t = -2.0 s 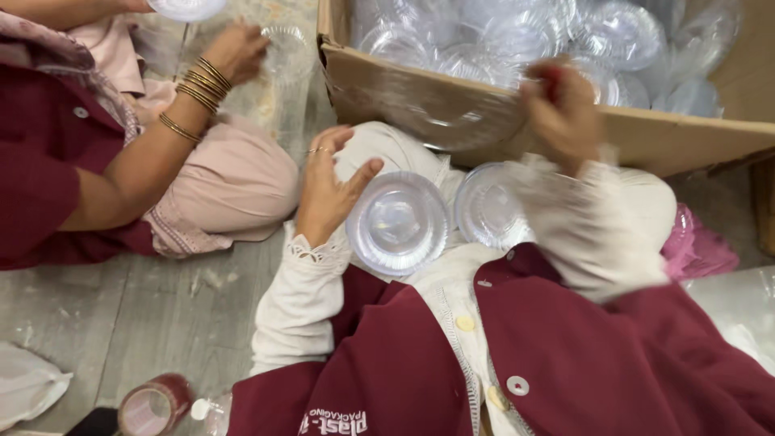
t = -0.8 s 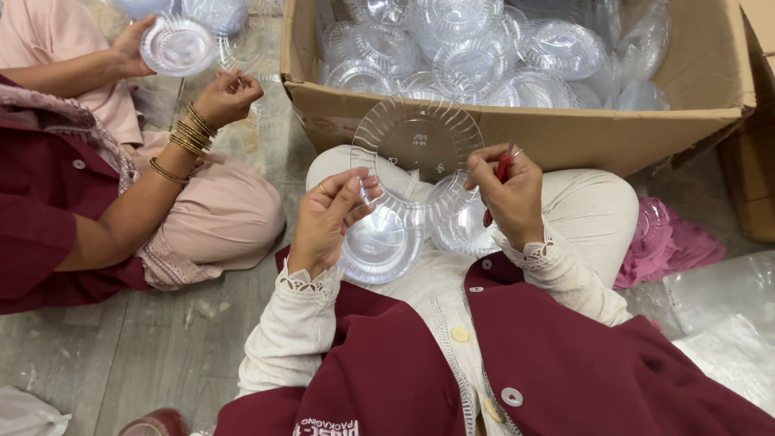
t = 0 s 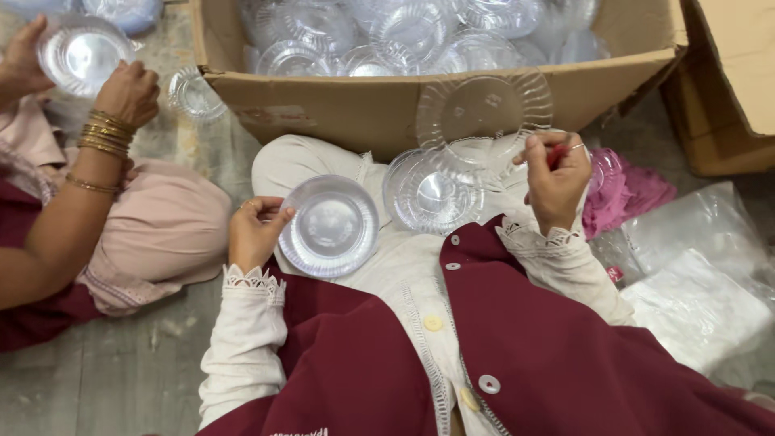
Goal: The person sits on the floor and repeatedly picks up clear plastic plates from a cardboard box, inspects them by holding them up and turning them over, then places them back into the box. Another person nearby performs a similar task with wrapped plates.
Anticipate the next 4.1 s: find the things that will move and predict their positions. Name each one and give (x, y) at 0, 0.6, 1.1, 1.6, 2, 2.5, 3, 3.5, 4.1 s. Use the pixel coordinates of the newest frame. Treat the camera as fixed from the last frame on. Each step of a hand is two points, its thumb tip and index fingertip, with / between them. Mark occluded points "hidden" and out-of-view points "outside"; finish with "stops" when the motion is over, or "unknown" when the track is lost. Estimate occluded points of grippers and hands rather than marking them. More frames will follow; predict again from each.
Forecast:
red-handled cutter: (556, 155) (465, 166) (481, 162) (474, 170) (476, 186) (462, 207) (463, 229) (448, 251) (444, 237)
clear plastic plate: (484, 121) (431, 189) stops
clear plastic plate: (327, 225) (330, 187) (391, 159) (393, 147) (389, 202) (389, 250) (385, 260) (370, 274) (364, 253)
left hand: (292, 209)/(282, 202) (276, 179)/(275, 181) (322, 173)/(329, 153) (357, 181)/(353, 151) (348, 182)/(355, 155) (362, 211)/(382, 189) (358, 220)/(377, 199) (330, 241)/(345, 218) (323, 226)/(332, 199)
right hand: (535, 141)/(537, 146) (444, 165)/(445, 156) (453, 150)/(450, 152) (448, 164)/(448, 159) (478, 160)/(452, 161) (467, 272)/(465, 210) (466, 274)/(472, 233) (447, 297)/(452, 254) (435, 288)/(451, 244)

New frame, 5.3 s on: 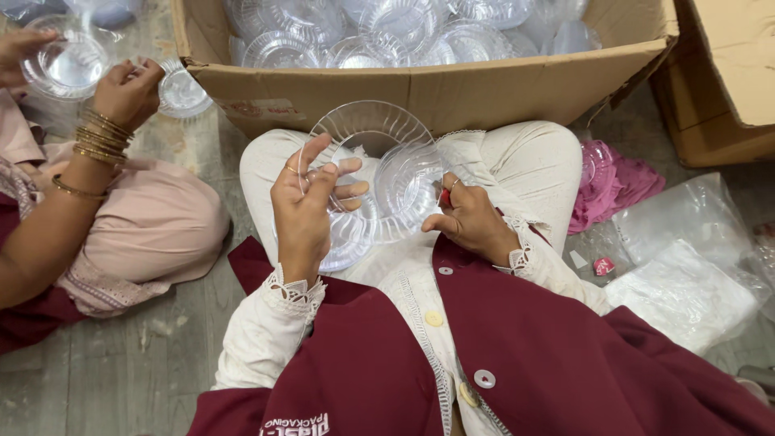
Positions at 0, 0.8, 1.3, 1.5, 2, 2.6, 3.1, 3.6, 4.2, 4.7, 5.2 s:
red-handled cutter: (444, 197) (577, 149) (595, 163) (559, 174) (620, 171) (638, 154) (475, 150) (450, 95) (531, 162) (514, 162) (488, 171)
clear plastic plate: (371, 172) (580, 69) (626, 80) (611, 76) (600, 113) (494, 147) (427, 168) (379, 93) (455, 115) (437, 183) (437, 183)
clear plastic plate: (329, 226) (329, 226) (329, 226) (329, 226) (329, 226) (329, 226) (355, 208) (287, 167) (293, 156) (342, 163) (400, 166)
left hand: (330, 167)/(326, 141) (517, 63)/(515, 36) (561, 83)/(557, 61) (545, 75)/(542, 55) (501, 98)/(528, 99) (332, 175)/(308, 153) (334, 176)/(320, 156) (244, 165)/(242, 164) (237, 154)/(240, 157) (280, 151)/(286, 157) (335, 148)/(356, 157)
right hand: (424, 231)/(446, 198) (552, 152)/(569, 157) (580, 153)/(584, 165) (551, 166)/(561, 174) (606, 145)/(602, 149) (619, 139)/(625, 144) (467, 153)/(467, 143) (429, 98)/(429, 98) (506, 148)/(505, 153) (488, 152)/(488, 156) (464, 165)/(461, 171)

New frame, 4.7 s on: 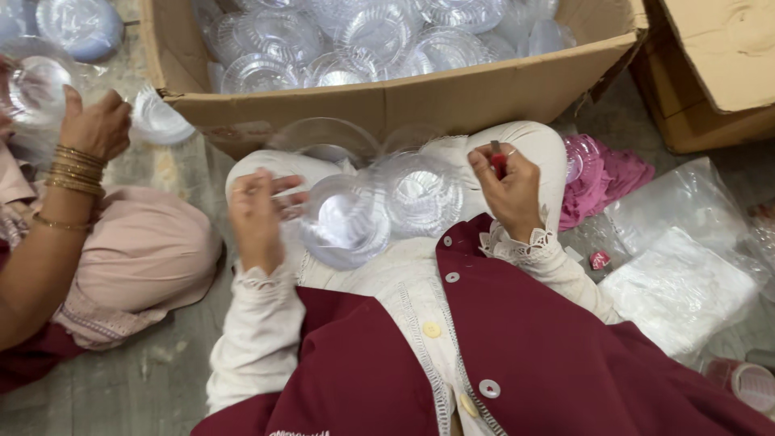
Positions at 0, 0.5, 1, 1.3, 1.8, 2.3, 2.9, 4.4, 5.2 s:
red-handled cutter: (498, 162) (472, 174) (516, 168) (528, 166) (455, 169) (522, 159) hidden (460, 233) (461, 262)
clear plastic plate: (325, 178) (381, 177) (428, 134) (443, 127) (424, 185) stops
clear plastic plate: (345, 222) (345, 222) (345, 221) (341, 221) (342, 174) (440, 128) (375, 140) (389, 289) (382, 294)
left hand: (263, 171)/(269, 176) (317, 164)/(339, 171) (318, 194)/(308, 190) (295, 189)/(292, 191) (287, 163)/(286, 170) (314, 195)/(303, 192) (332, 142)/(327, 118) (379, 222)/(385, 215) (364, 237)/(369, 227)
right hand: (471, 155)/(471, 158) (447, 170)/(445, 176) (490, 151)/(492, 158) (503, 148)/(503, 154) (433, 171)/(431, 164) (496, 143)/(492, 145) (491, 154)/(469, 157) (474, 301)/(470, 238) (474, 329)/(467, 266)

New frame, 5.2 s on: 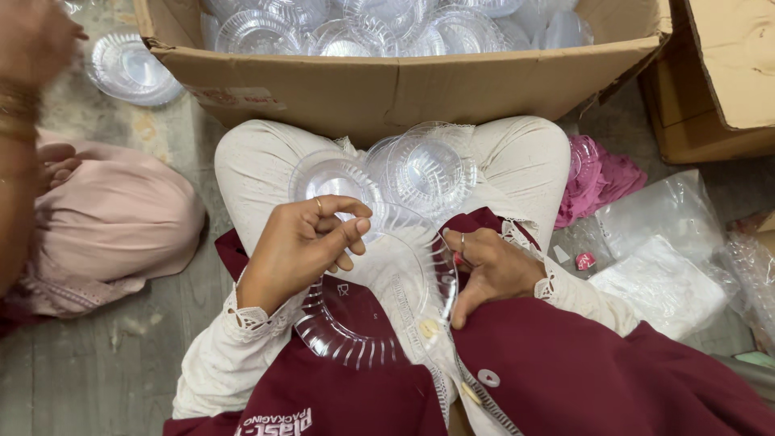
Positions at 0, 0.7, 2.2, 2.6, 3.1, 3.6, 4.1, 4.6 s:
red-handled cutter: (458, 258) (453, 232) (458, 133) (454, 131) (538, 108) (593, 125) (571, 138) hidden
clear plastic plate: (373, 283) (365, 250) (384, 109) (383, 95) (486, 34) (552, 56) (552, 56) (526, 53)
left hand: (364, 226)/(368, 216) (347, 190)/(351, 184) (350, 50)/(352, 46) (343, 38)/(345, 37) outside outside outside (495, 8)/(486, 9)
right hand: (465, 327)/(462, 262) (446, 292)/(447, 240) (437, 176)/(452, 127) (426, 169)/(455, 127) (503, 119)/(532, 111) (560, 129)/(584, 133) (543, 134)/(567, 143) (570, 145)/(573, 155)

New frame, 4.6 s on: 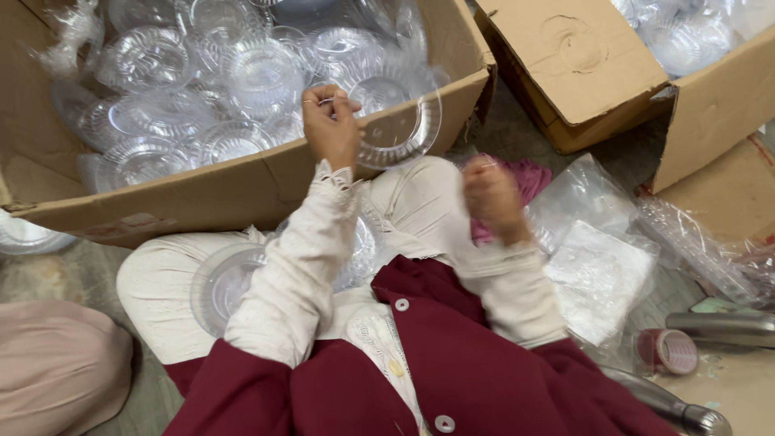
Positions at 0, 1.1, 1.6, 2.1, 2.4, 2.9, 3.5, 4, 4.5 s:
red-handled cutter: hidden (400, 201) (396, 217) (379, 225) (384, 230) (394, 214) (435, 206) (385, 208) (372, 214)
clear plastic plate: (385, 109) (321, 239) (307, 239) (302, 300) (305, 294) (302, 254) (353, 186) (294, 197) (282, 184)
left hand: (344, 84)/(339, 85) (300, 178)/(307, 173) (281, 184)/(288, 178) (305, 228)/(314, 225) (306, 225)/(314, 220) (280, 194)/(289, 191) (245, 259)/(201, 233) (286, 233)/(291, 220) (281, 231)/(284, 217)
right hand: (457, 167)/(467, 173) (410, 232)/(410, 208) (393, 250)/(404, 222) (402, 290)/(394, 225) (404, 282)/(393, 234) (380, 214)/(376, 213) (409, 196)/(411, 203) (356, 251)/(378, 202) (353, 251)/(372, 217)

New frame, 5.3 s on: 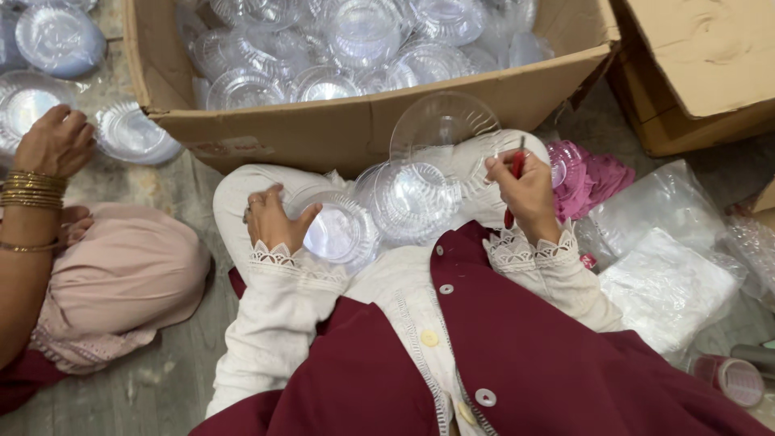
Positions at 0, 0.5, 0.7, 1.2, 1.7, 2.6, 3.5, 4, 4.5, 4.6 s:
red-handled cutter: (516, 172) (444, 177) (379, 165) (411, 174) (445, 170) (437, 180) (471, 172) (507, 176) (432, 172) (417, 169)
clear plastic plate: (446, 148) (413, 195) (408, 205) (408, 205) (408, 205) (408, 205) (408, 205) (408, 205) hidden hidden
clear plastic plate: (333, 230) (268, 202) (279, 206) (317, 181) (351, 160) (358, 143) (392, 164) (439, 156) (414, 199) (414, 207)
clear plastic plate: hidden (336, 240) (336, 240) (336, 240) (336, 240) (336, 240) (336, 240) (337, 226) (323, 210) (348, 210)
left hand: (320, 203)/(286, 183) (237, 193)/(238, 197) (241, 194)/(245, 199) (253, 180)/(286, 177) (330, 191)/(340, 183) (342, 196)/(347, 187) (349, 194)/(362, 191) (318, 208)/(299, 199) (279, 190)/(285, 190) (300, 189)/(303, 193)
right hand: (487, 161)/(490, 165) (421, 181)/(424, 177) (361, 180)/(367, 166) (387, 163)/(384, 167) (424, 159)/(417, 163) (419, 209)/(431, 175) (448, 165)/(448, 167) (484, 167)/(485, 169) (413, 179)/(416, 170) (398, 177)/(402, 171)

